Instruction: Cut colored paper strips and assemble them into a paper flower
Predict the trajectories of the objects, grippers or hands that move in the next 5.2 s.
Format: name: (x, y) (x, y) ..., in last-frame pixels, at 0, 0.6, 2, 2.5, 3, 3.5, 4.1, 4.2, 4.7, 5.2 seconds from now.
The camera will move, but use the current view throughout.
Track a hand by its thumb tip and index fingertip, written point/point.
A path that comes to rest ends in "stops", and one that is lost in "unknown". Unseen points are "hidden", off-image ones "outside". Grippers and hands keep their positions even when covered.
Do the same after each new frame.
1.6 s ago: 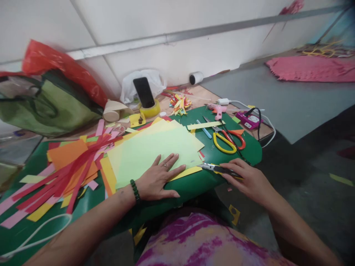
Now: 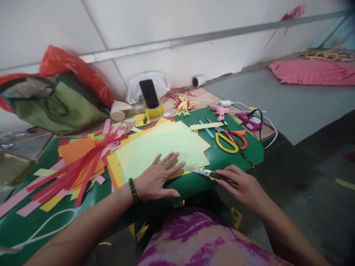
yellow and black utility knife: (212, 175) (203, 177) (191, 179) (185, 182) (186, 180) (174, 185) (171, 189) (169, 190) (157, 197) (151, 209)
right hand: (221, 179)/(215, 173) (213, 180)/(208, 175) (202, 183)/(197, 177) (196, 184)/(192, 177) (196, 181)/(193, 175) (187, 187)/(184, 180) (184, 189)/(181, 182) (182, 190)/(179, 182) (171, 195)/(169, 186) (170, 201)/(165, 195)

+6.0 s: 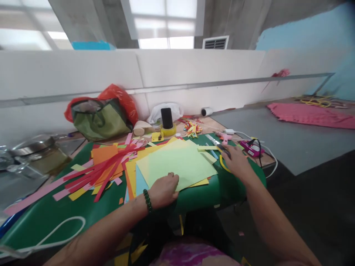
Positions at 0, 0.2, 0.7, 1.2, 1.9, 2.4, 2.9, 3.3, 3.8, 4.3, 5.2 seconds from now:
yellow and black utility knife: (220, 147) (211, 145) (204, 150) stops
light green paper strips: (191, 183) (189, 177) (160, 172) (116, 166) (166, 173) (147, 155) (153, 164) (154, 163) (159, 155) (163, 151) (165, 151)
left hand: (175, 192)/(176, 187) (173, 191)/(174, 191) (153, 178)/(147, 179) (119, 177)/(117, 180) (168, 195)/(165, 177) (150, 141)/(156, 143) (158, 150)/(164, 157) (161, 157)/(163, 157) (163, 155)/(163, 163) (161, 153)/(164, 160) (160, 157)/(164, 159)
right hand: (222, 152)/(222, 147) (213, 149)/(213, 146) (185, 168)/(186, 156) (165, 156)/(166, 147) (158, 151)/(165, 149) (158, 132)/(156, 147) (161, 152)/(154, 148) (161, 149)/(159, 145) (159, 150)/(161, 144) (160, 148)/(165, 141) (160, 152)/(164, 142)

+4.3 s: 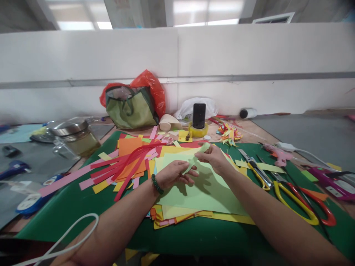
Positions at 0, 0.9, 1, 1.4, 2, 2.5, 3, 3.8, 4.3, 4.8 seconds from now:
left hand: (194, 161)/(195, 169) (190, 164)/(195, 168) (191, 164)/(196, 168) (193, 165)/(195, 170) (194, 166)/(195, 171) (193, 165)/(189, 169) (193, 164)/(187, 168) (194, 168)/(189, 169) (194, 167)/(188, 169) (194, 165)/(186, 167)
right hand: (194, 154)/(197, 145) (191, 158)/(196, 144) (191, 158)/(196, 143) (190, 158)/(195, 146) (198, 147)/(204, 140) (202, 143)/(207, 140) (203, 143)/(208, 143) (203, 143)/(208, 142) (205, 143)/(208, 141) (213, 133)/(214, 136)

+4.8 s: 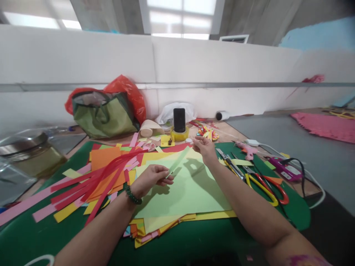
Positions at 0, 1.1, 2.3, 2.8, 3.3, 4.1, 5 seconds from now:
light green paper strips: (180, 160) (172, 168) (169, 173) (177, 173) (169, 177) (166, 168) (168, 165)
left hand: (176, 171)/(169, 174) (177, 169)/(175, 175) (172, 174)/(171, 173) (172, 164)/(172, 165) (165, 159)/(164, 164) (165, 159)/(165, 162) (167, 165)/(165, 172)
right hand: (192, 137)/(194, 140) (171, 162)/(173, 166) (172, 168)/(169, 169) (171, 168)/(175, 172) (168, 174)/(169, 170) (166, 172)/(170, 175) (169, 168)/(171, 172)

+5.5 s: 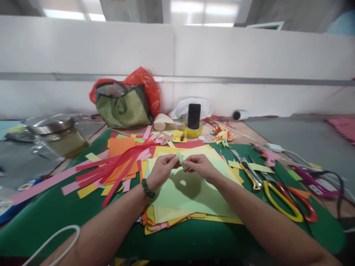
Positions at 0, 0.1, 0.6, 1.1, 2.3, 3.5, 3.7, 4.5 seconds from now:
yellow and black utility knife: (248, 171) (248, 171) (248, 171) (248, 171) (248, 171) (248, 171) (248, 171) (259, 163)
light green paper strips: (181, 160) (181, 158) (181, 159) (181, 159) (180, 159) (188, 164) (185, 168) (181, 163)
left hand: (185, 156)/(180, 166) (185, 156)/(180, 166) (185, 157)/(180, 168) (184, 156)/(178, 167) (183, 156)/(179, 167) (187, 172)/(184, 171) (190, 177)/(186, 179) (190, 169)/(179, 169)
right hand: (181, 163)/(183, 167) (181, 162)/(183, 167) (181, 164)/(184, 167) (181, 164)/(184, 169) (180, 165)/(187, 160) (185, 167)/(189, 162) (182, 171)/(182, 163) (258, 170)/(258, 169)

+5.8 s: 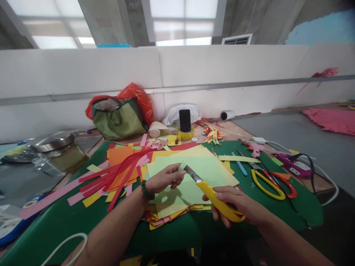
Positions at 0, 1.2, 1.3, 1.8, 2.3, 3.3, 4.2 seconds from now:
yellow and black utility knife: (214, 195) (236, 164) (228, 153) (195, 146) (190, 156) (203, 168) (195, 150)
light green paper strips: (182, 167) (174, 166) (174, 166) (181, 165) (173, 160) (167, 152) (184, 167)
left hand: (188, 171)/(183, 176) (178, 162)/(182, 164) (178, 162)/(181, 164) (185, 168)/(182, 169) (176, 155)/(177, 161) (168, 157)/(162, 162) (190, 172)/(188, 175)
right hand: (213, 194)/(205, 202) (233, 165)/(237, 169) (224, 162)/(227, 163) (181, 162)/(190, 156) (175, 166)/(184, 166) (198, 171)/(211, 176) (187, 166)/(192, 161)

